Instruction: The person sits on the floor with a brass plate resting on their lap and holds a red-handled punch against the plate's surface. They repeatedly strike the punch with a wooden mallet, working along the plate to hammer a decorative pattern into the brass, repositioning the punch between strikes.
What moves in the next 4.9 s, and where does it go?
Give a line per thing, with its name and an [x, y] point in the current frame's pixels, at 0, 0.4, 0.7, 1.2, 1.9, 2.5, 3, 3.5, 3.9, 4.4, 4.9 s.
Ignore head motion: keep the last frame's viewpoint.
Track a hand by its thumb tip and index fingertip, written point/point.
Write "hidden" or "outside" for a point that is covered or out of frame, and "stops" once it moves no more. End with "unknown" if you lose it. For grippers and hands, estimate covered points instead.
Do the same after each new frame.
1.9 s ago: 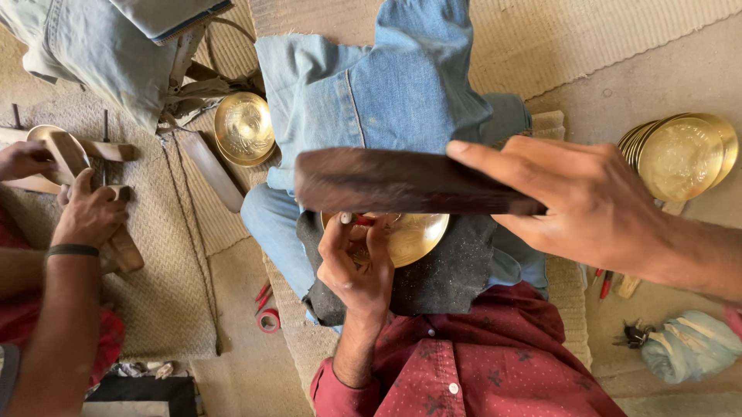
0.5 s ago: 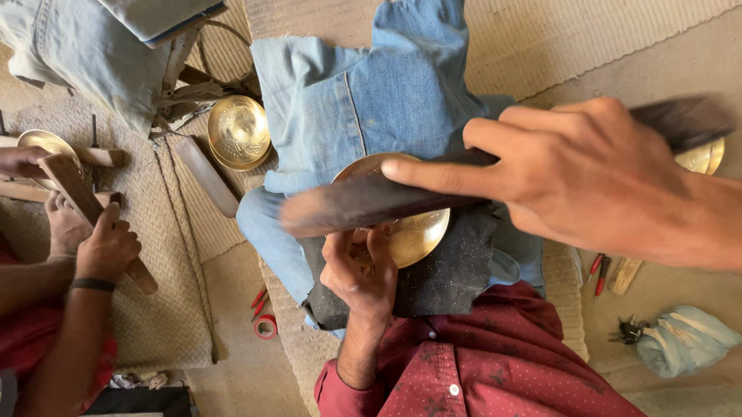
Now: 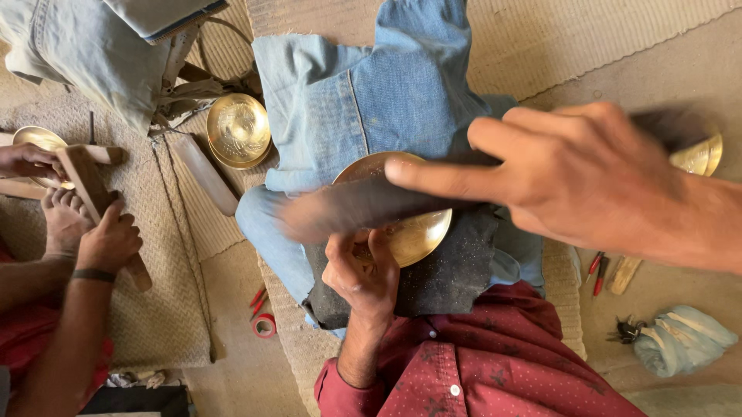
dark wooden mallet: [493, 176] [503, 173] [509, 171] [461, 130] [491, 175] [506, 171] [458, 135] [519, 165] [549, 154] [488, 197] [489, 163]
red-handled metal punch: [363, 232] [362, 235] [365, 228] [370, 215] [371, 216] [373, 215] [368, 214] [379, 213] [394, 214] [395, 212] [399, 208]
left hand: [373, 224]/[345, 217] [373, 224]/[347, 219] [373, 223]/[347, 216] [374, 222]/[354, 202] [374, 223]/[357, 202] [376, 220]/[364, 214] [371, 221]/[355, 205] [386, 220]/[372, 193] [396, 224]/[388, 195] stops
right hand: [513, 169]/[404, 163] [522, 174]/[411, 153] [523, 170]/[419, 160] [507, 183]/[479, 107] [520, 185]/[439, 140] [532, 179]/[447, 140] [522, 168]/[469, 103] [500, 197]/[526, 159] [521, 214]/[556, 159] [525, 213]/[492, 187] [512, 217]/[512, 139]

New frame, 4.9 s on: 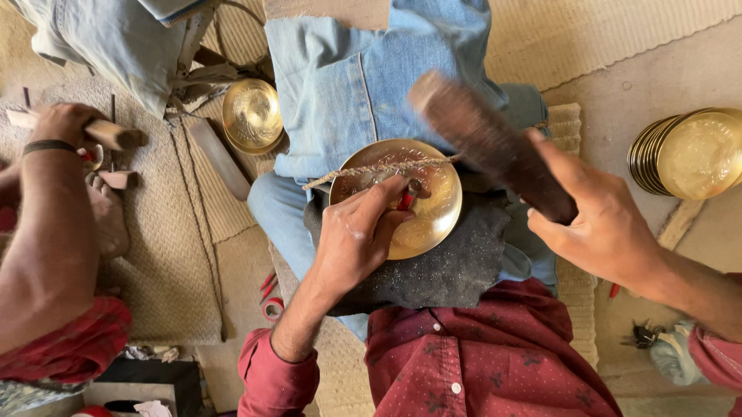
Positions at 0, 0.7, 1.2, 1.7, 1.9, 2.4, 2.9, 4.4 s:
dark wooden mallet: [504, 154] [496, 178] [547, 128] [488, 174] [494, 147] [477, 109] [510, 174] [506, 189]
red-handled metal punch: [408, 198] [408, 199] [407, 198] [376, 221] [377, 213] [376, 213] [377, 216] [401, 208]
left hand: [406, 216]/[401, 187] [403, 214]/[400, 193] [404, 210]/[398, 184] [383, 231]/[360, 204] [386, 227]/[368, 196] [384, 229]/[361, 198] [383, 227]/[363, 195] [403, 220]/[392, 186]
right hand: [526, 211]/[530, 130] [536, 200]/[517, 145] [546, 197]/[568, 109] [525, 201]/[508, 138] [530, 182]/[535, 105] [521, 174]/[494, 64] [543, 188]/[453, 155] [538, 216]/[478, 161]

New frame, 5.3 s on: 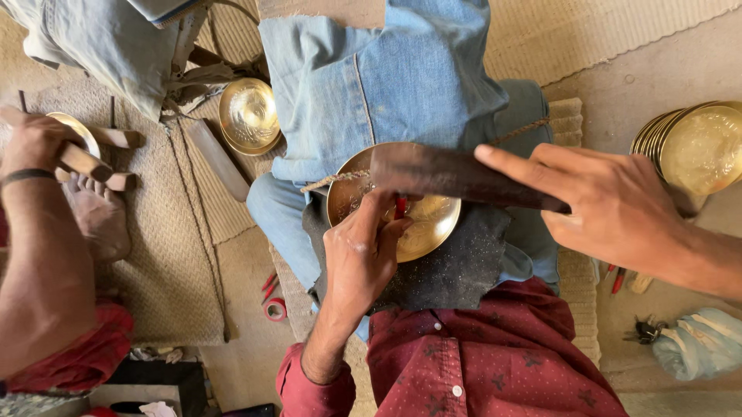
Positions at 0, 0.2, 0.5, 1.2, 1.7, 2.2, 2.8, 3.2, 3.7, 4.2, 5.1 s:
dark wooden mallet: [516, 185] [516, 184] [505, 160] [666, 139] [516, 189] [522, 163] [569, 185] [537, 146] [509, 186] [531, 154] [538, 158]
red-handled metal punch: [401, 206] [401, 204] [403, 202] [423, 209] [420, 205] stops
left hand: [404, 219]/[397, 191] [402, 219]/[392, 194] [400, 222]/[394, 188] [418, 230]/[417, 190] [418, 227]/[413, 192] [417, 227]/[416, 191] [423, 228]/[415, 187] [421, 228]/[419, 189] [424, 225]/[415, 185] stops
right hand: [541, 212]/[489, 137] [546, 211]/[494, 138] [552, 211]/[505, 155] [582, 208]/[701, 128] [548, 233]/[541, 158] [547, 224]/[549, 138] [515, 207]/[524, 207] [538, 217]/[545, 189] [542, 225]/[518, 162] [553, 220]/[548, 130] [540, 213]/[565, 126]

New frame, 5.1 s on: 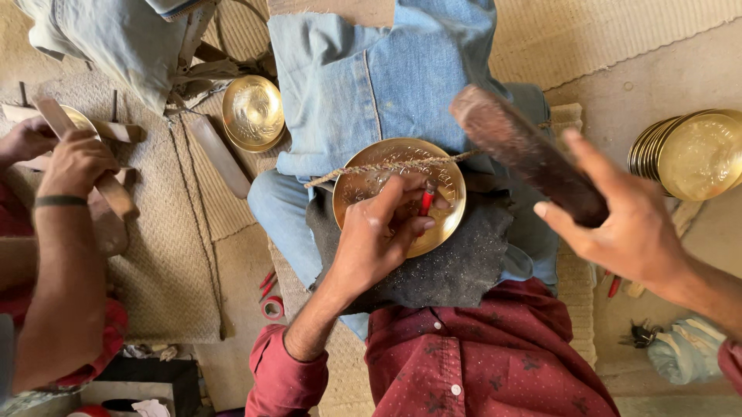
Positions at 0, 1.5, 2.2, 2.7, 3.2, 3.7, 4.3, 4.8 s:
dark wooden mallet: [539, 160] [536, 140] [534, 159] [564, 122] [534, 178] [542, 136] [583, 114] [533, 173]
right hand: [539, 214]/[566, 128] [554, 214]/[550, 120] [567, 196]/[557, 129] [556, 208]/[575, 102] [554, 215]/[526, 139] [563, 208]/[556, 122] [579, 188]/[619, 80] [563, 198]/[532, 136]

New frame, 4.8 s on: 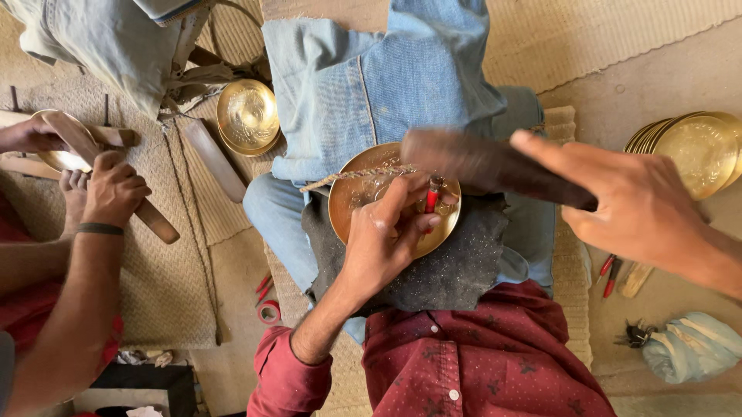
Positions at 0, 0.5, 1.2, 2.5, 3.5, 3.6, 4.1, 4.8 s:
dark wooden mallet: [527, 176] [539, 126] [535, 158] [527, 164] [472, 158] [469, 167] [495, 164] [503, 164]
red-handled metal punch: [432, 197] [434, 196] [438, 196] [391, 197] [385, 215] stops
left hand: [433, 220]/[428, 180] [434, 217]/[429, 179] [440, 217]/[428, 179] [409, 206]/[391, 175] [399, 218]/[371, 201] stops
right hand: [557, 200]/[527, 139] [563, 201]/[554, 95] [584, 189]/[558, 126] [552, 208]/[557, 132] [499, 199]/[489, 116] [507, 200]/[465, 124] [532, 188]/[434, 138] [546, 162]/[436, 143]

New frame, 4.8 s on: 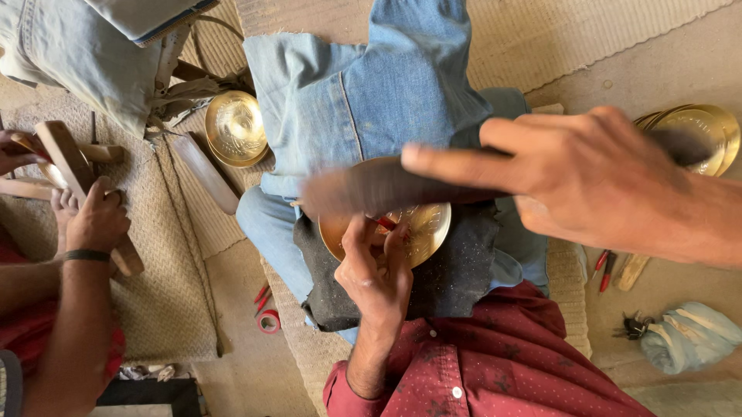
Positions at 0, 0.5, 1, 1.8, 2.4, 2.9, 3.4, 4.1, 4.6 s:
dark wooden mallet: [493, 171] [486, 166] [507, 165] [450, 158] [446, 148] [510, 169] [511, 179] [455, 118] [510, 179]
red-handled metal punch: [384, 222] [380, 224] [382, 223] [379, 221] [378, 220] [381, 223] [376, 233] [364, 231] [365, 229]
left hand: [394, 226]/[367, 208] [395, 225]/[363, 208] [392, 226]/[363, 209] [391, 228]/[364, 207] [386, 232]/[363, 208] [385, 230]/[366, 210] [388, 226]/[360, 209] [377, 227]/[346, 218] [379, 229]/[344, 220]
right hand: [535, 167]/[425, 153] [532, 177]/[423, 140] [535, 157]/[417, 156] [511, 189]/[426, 114] [517, 186]/[431, 103] [536, 175]/[427, 154] [538, 179]/[425, 174] [513, 164]/[488, 69] [521, 187]/[407, 173]

